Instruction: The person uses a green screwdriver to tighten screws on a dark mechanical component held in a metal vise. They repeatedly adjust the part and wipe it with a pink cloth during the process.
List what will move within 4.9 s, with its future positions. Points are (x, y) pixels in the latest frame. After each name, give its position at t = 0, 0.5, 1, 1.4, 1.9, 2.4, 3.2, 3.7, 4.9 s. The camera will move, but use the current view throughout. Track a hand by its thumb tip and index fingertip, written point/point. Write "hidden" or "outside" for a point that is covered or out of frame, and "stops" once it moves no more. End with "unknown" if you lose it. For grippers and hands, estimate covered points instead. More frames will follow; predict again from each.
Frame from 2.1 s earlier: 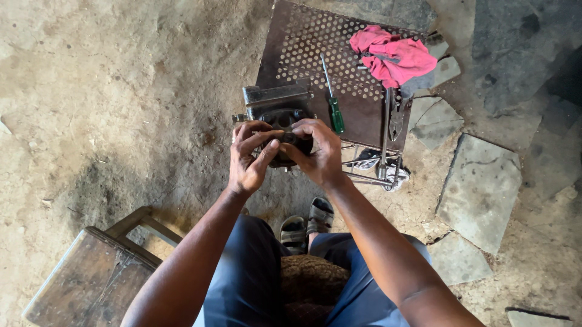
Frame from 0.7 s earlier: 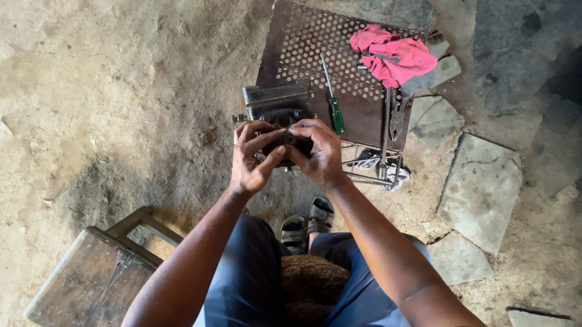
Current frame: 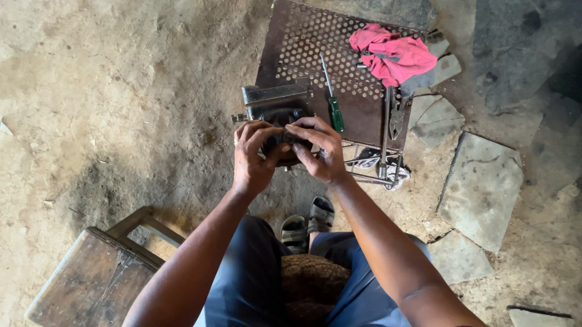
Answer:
left hand: (287, 148)/(278, 131) (288, 150)/(283, 131) (281, 144)/(280, 132) (278, 143)/(275, 129) (282, 147)/(278, 135) (282, 150)/(278, 133) (284, 153)/(279, 130) (284, 153)/(279, 131) (271, 148)/(282, 131)
right hand: (296, 148)/(289, 126) (297, 149)/(293, 131) (297, 148)/(293, 128) (281, 146)/(289, 125) (292, 148)/(301, 136) (291, 151)/(293, 131) (280, 144)/(295, 131) (282, 145)/(292, 127) (286, 149)/(290, 121)

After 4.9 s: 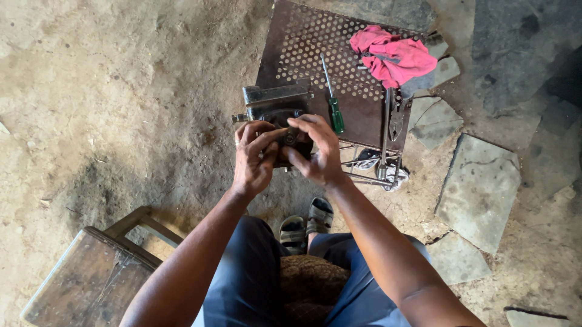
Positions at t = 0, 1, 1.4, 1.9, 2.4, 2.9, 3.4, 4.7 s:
left hand: (273, 147)/(283, 130) (290, 150)/(284, 132) (282, 146)/(283, 132) (285, 147)/(279, 133) (292, 151)/(286, 132) (281, 144)/(282, 134) (286, 152)/(284, 133) (277, 144)/(283, 132)
right hand: (288, 149)/(292, 120) (298, 146)/(294, 127) (295, 147)/(299, 135) (294, 149)/(294, 130) (305, 150)/(303, 136) (299, 151)/(294, 130) (287, 148)/(295, 127) (291, 148)/(302, 136)

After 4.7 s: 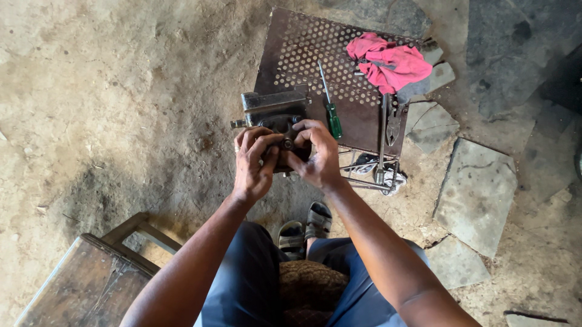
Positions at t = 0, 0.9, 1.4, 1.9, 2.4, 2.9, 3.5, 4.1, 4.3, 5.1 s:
left hand: (274, 149)/(280, 137) (275, 148)/(277, 140) (286, 154)/(280, 135) (277, 148)/(275, 138) (274, 150)/(281, 135) (273, 152)/(277, 140) stops
right hand: (288, 153)/(299, 141) (288, 154)/(295, 140) (299, 156)/(292, 134) (291, 155)/(289, 136) (293, 156)/(291, 133) (286, 154)/(293, 134) (287, 154)/(288, 133) (286, 154)/(285, 138) (283, 152)/(288, 138) (286, 155)/(290, 139)

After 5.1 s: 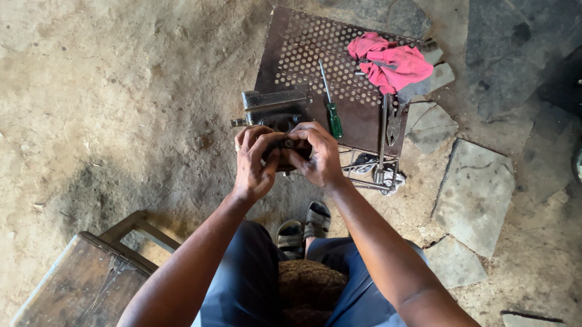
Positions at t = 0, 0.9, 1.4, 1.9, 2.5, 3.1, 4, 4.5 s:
green-handled screwdriver: (331, 104) (378, 88) (318, 127) (319, 126) (314, 134) (300, 134) stops
left hand: (275, 154)/(281, 135) (292, 151)/(280, 137) stops
right hand: (288, 153)/(292, 137) (384, 89)/(403, 71) (344, 114)/(357, 81) (339, 121)/(352, 87) (335, 126)/(347, 90) (318, 126)/(324, 93) (307, 126)/(316, 100) (307, 128)/(314, 106)

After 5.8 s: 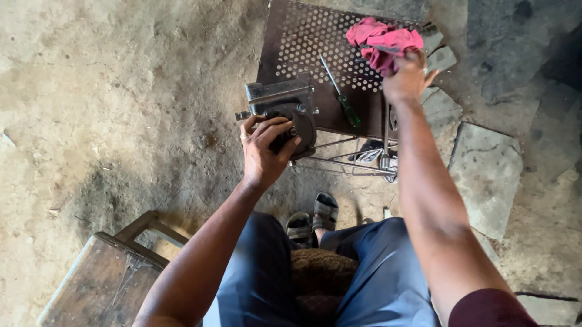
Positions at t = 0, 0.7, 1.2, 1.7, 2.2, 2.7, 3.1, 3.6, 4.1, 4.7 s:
pink cloth: (386, 44) (262, 155) (211, 117) (296, 138) (286, 152) (339, 100) (301, 111) (355, 105) (301, 110) (303, 125)
left hand: (297, 140)/(290, 125) (309, 174)/(312, 142) (242, 114)/(243, 105) (284, 135)/(273, 127) (272, 141)/(270, 134) (304, 155)/(307, 133) (266, 120)/(261, 107) (264, 116)/(260, 106) (293, 142)/(310, 122) (313, 170)/(304, 111)
right hand: (387, 67)/(388, 70) (286, 128)/(274, 116) (356, 89)/(360, 79) (333, 114)/(329, 105) (311, 143)/(296, 129) (338, 100)/(336, 100) (309, 113)/(305, 101) (353, 89)/(346, 86) (308, 107)/(305, 83) (306, 136)/(291, 131)

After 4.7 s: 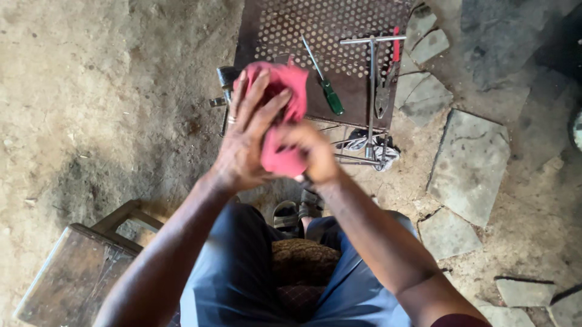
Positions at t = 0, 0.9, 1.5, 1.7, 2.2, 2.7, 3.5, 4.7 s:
pink cloth: (282, 114) (275, 138) (309, 170) (319, 192) (320, 258) (257, 150) (275, 117) (371, 76)
left hand: (297, 162)/(282, 98) (290, 147)/(273, 113) (319, 183)/(313, 129) (327, 216)/(344, 172) (317, 265)/(346, 230) (251, 114)/(224, 75) (251, 141)/(240, 80) (272, 127)/(264, 109)
right hand: (289, 125)/(273, 119) (304, 123)/(253, 107) (294, 122)/(301, 88) (276, 146)/(270, 112) (242, 164)/(234, 152) (267, 142)/(277, 117) (281, 124)/(287, 106) (386, 46)/(386, 52)

